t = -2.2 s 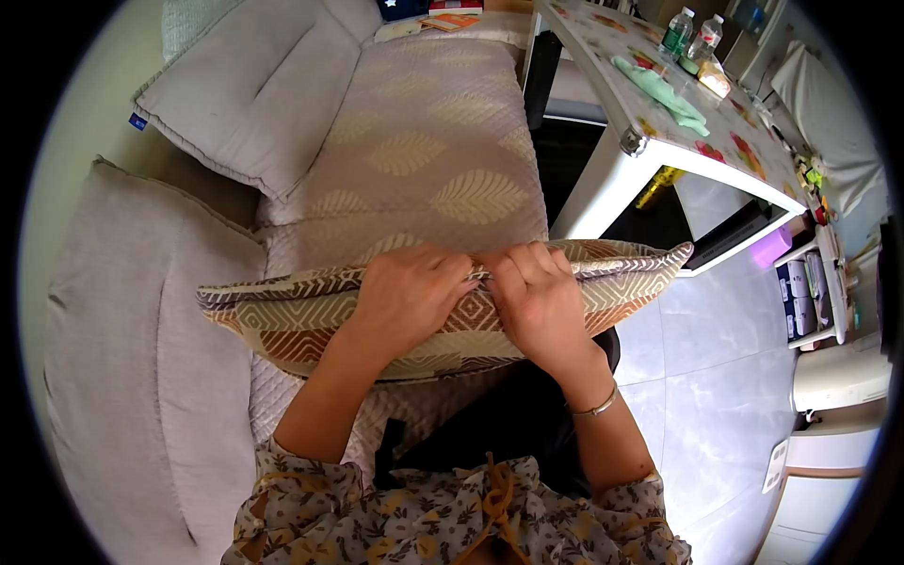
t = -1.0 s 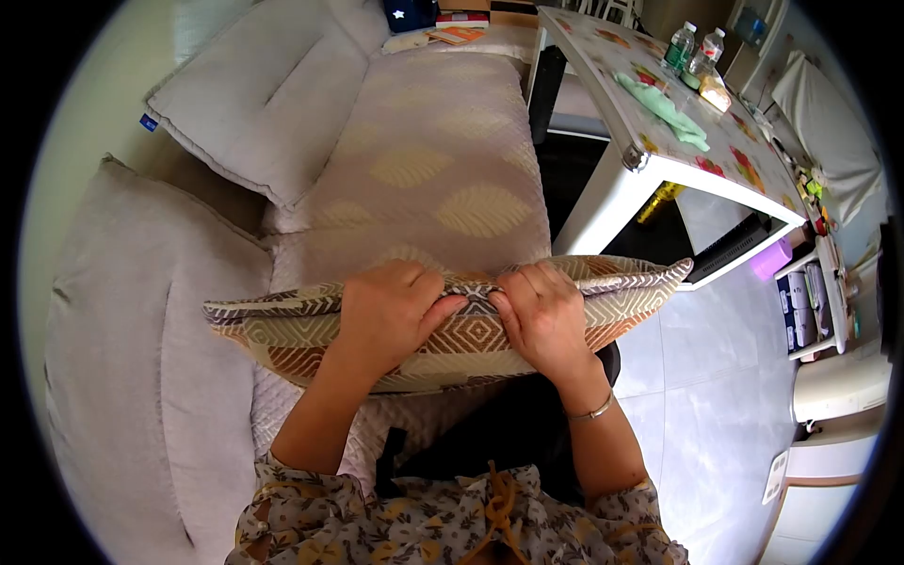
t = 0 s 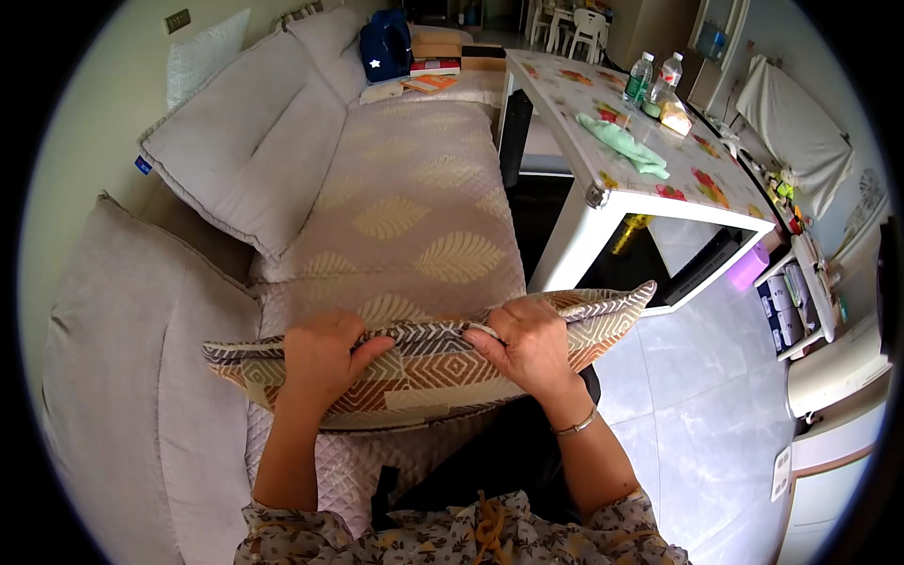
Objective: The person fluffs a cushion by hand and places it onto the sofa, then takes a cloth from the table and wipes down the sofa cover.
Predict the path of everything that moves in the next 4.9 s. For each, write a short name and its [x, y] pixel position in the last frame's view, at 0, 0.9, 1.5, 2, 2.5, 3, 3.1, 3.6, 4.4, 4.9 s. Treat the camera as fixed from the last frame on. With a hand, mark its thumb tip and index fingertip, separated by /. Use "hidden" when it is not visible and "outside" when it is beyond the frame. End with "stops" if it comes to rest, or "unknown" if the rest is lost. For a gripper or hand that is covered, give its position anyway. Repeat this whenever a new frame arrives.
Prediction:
brown geometric patterned cushion: [431, 370] [428, 368] [415, 367] [408, 367] [450, 361] [445, 363] [445, 363] [438, 365] [436, 369] [439, 373]
left hand: [390, 344]/[353, 340] [333, 341]/[298, 343] [290, 334]/[266, 345] [259, 324]/[244, 341] [251, 319]/[247, 338] [303, 335]/[282, 341] [307, 334]/[282, 342] [325, 342]/[301, 333] [386, 347]/[357, 333] [415, 350]/[382, 340]
right hand: [470, 336]/[500, 333] [508, 322]/[540, 322] [553, 301]/[570, 309] [577, 289]/[589, 307] [603, 287]/[611, 310] [588, 288]/[605, 314] [588, 286]/[604, 311] [568, 294]/[590, 313] [522, 315]/[554, 316] [493, 328]/[524, 323]

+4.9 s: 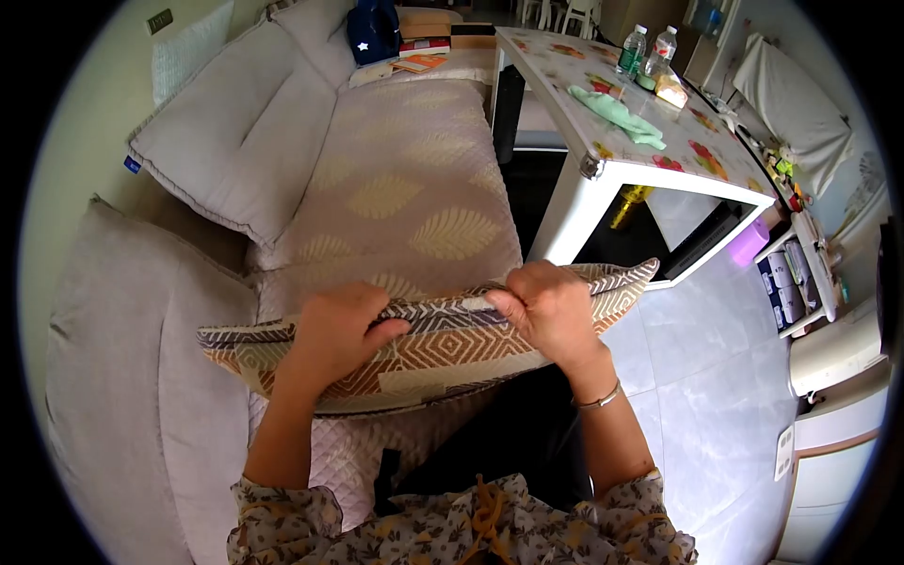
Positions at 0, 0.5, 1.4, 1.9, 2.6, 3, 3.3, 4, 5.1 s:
left hand: [407, 325]/[373, 317] [436, 330]/[413, 320] [417, 344]/[392, 330] [417, 333]/[394, 324] [435, 387]/[411, 314] [428, 376]/[402, 341] [377, 366]/[354, 329] [347, 342]/[317, 335] [255, 323]/[240, 329]
right hand: [487, 299]/[519, 294] [450, 313]/[478, 308] [485, 318]/[517, 313] [460, 327]/[481, 321] [426, 367]/[435, 305] [426, 361]/[448, 333] [452, 343]/[475, 313] [458, 328]/[486, 310] [600, 258]/[617, 274]

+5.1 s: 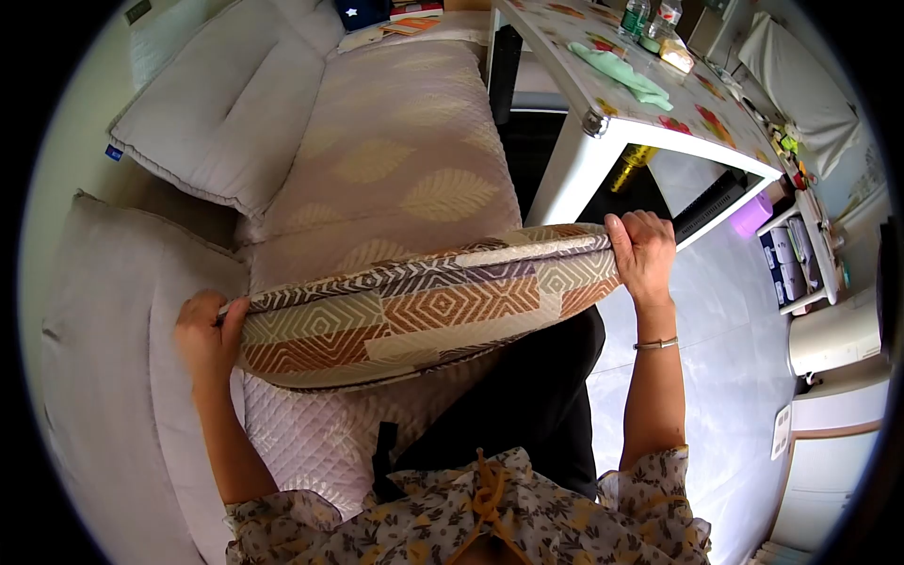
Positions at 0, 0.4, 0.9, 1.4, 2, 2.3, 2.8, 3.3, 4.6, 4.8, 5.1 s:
brown geometric patterned cushion: [427, 309] [431, 312] [433, 322] [421, 261] [426, 289] [427, 294] [437, 290] [441, 286] [435, 290] stops
left hand: [238, 300]/[223, 307] [290, 302]/[264, 299] [418, 323]/[380, 307] [380, 312]/[368, 311] [423, 326]/[408, 290] [421, 312]/[411, 283] [408, 293]/[399, 259] [399, 298]/[389, 266] [311, 305]/[296, 288] [321, 308]/[301, 290] [395, 310]/[377, 279]
right hand: [606, 218]/[624, 236] [584, 227]/[603, 239] [464, 305]/[498, 278] [456, 295]/[483, 280] [428, 352]/[418, 279] [420, 341]/[416, 270] [420, 299]/[415, 264] [439, 268]/[446, 231] [508, 226]/[541, 210] [487, 237]/[514, 212] [405, 317]/[393, 286]

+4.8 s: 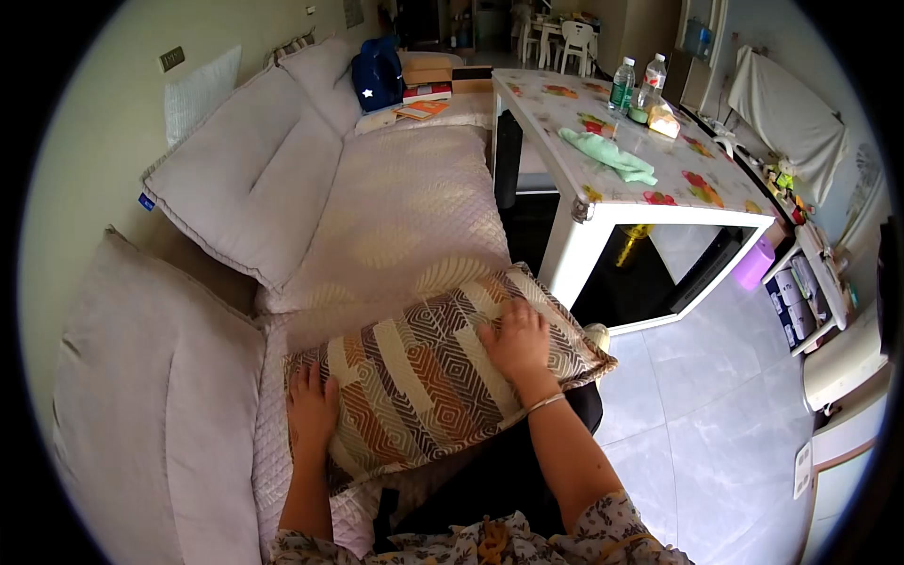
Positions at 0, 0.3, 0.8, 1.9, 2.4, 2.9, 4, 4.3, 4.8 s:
left hand: [332, 381]/[314, 364] [399, 389]/[383, 361] [386, 399]/[366, 368] [377, 371]/[356, 349] [430, 363]/[415, 334] [346, 369]/[328, 351] [408, 337]/[399, 319] [407, 338]/[397, 318] [349, 345]/[340, 334]
right hand: [483, 325]/[509, 301] [407, 396]/[397, 367] [443, 364]/[442, 333] [430, 370]/[435, 333] [439, 354]/[437, 327] [504, 316]/[518, 296] [414, 335]/[412, 316] [435, 313]/[440, 296] [500, 295]/[510, 285]

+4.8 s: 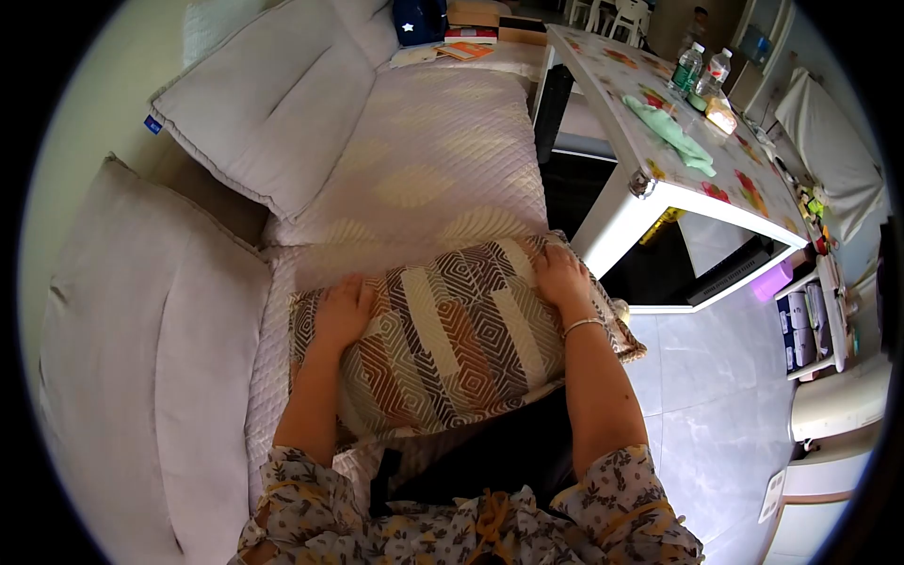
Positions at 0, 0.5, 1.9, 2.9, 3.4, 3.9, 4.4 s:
brown geometric patterned cushion: [455, 336] [446, 339] [451, 340] [449, 343] [450, 344] [438, 287] [440, 306]
left hand: [367, 289]/[357, 274] [312, 308]/[300, 300] [352, 341]/[333, 312] [433, 319]/[413, 283] [316, 302]/[300, 305] [229, 300]/[244, 293] [178, 315]/[193, 309]
right hand: [540, 256]/[550, 245] [547, 258]/[563, 248] [538, 271]/[550, 254] [475, 288]/[493, 256] [557, 258]/[584, 272] [630, 231]/[604, 249] [670, 254]/[641, 232]

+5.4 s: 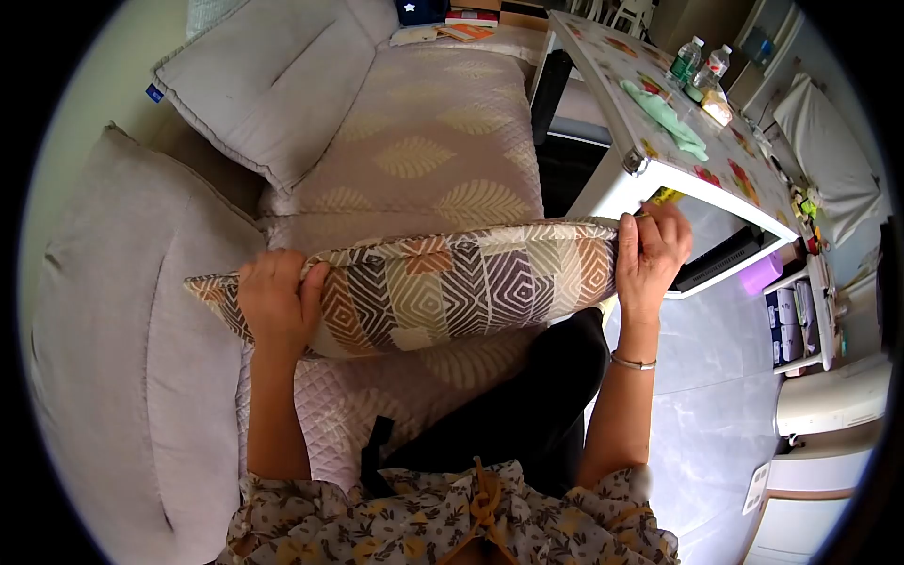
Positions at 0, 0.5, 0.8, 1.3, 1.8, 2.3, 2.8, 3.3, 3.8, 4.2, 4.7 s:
brown geometric patterned cushion: [441, 285] [440, 306] [439, 311] [438, 318] [445, 318] [439, 315] [436, 305] [449, 308] [445, 312] stops
left hand: [325, 264]/[304, 267] [419, 300]/[381, 258] [443, 296]/[425, 268] [436, 308]/[411, 287] [412, 317]/[383, 298] [324, 303]/[294, 301] [246, 280]/[231, 280] [270, 273]/[252, 271] [430, 305]/[391, 282] [461, 322]/[431, 288] [460, 322]/[442, 299]
right hand: [622, 217]/[633, 220] [528, 257]/[563, 271] [448, 279]/[463, 267] [471, 293]/[493, 285] [504, 286]/[536, 289] [559, 259]/[570, 275] [655, 244]/[656, 251] [648, 248]/[650, 265] [487, 286]/[525, 282] [466, 291]/[490, 287] [457, 290]/[475, 288]

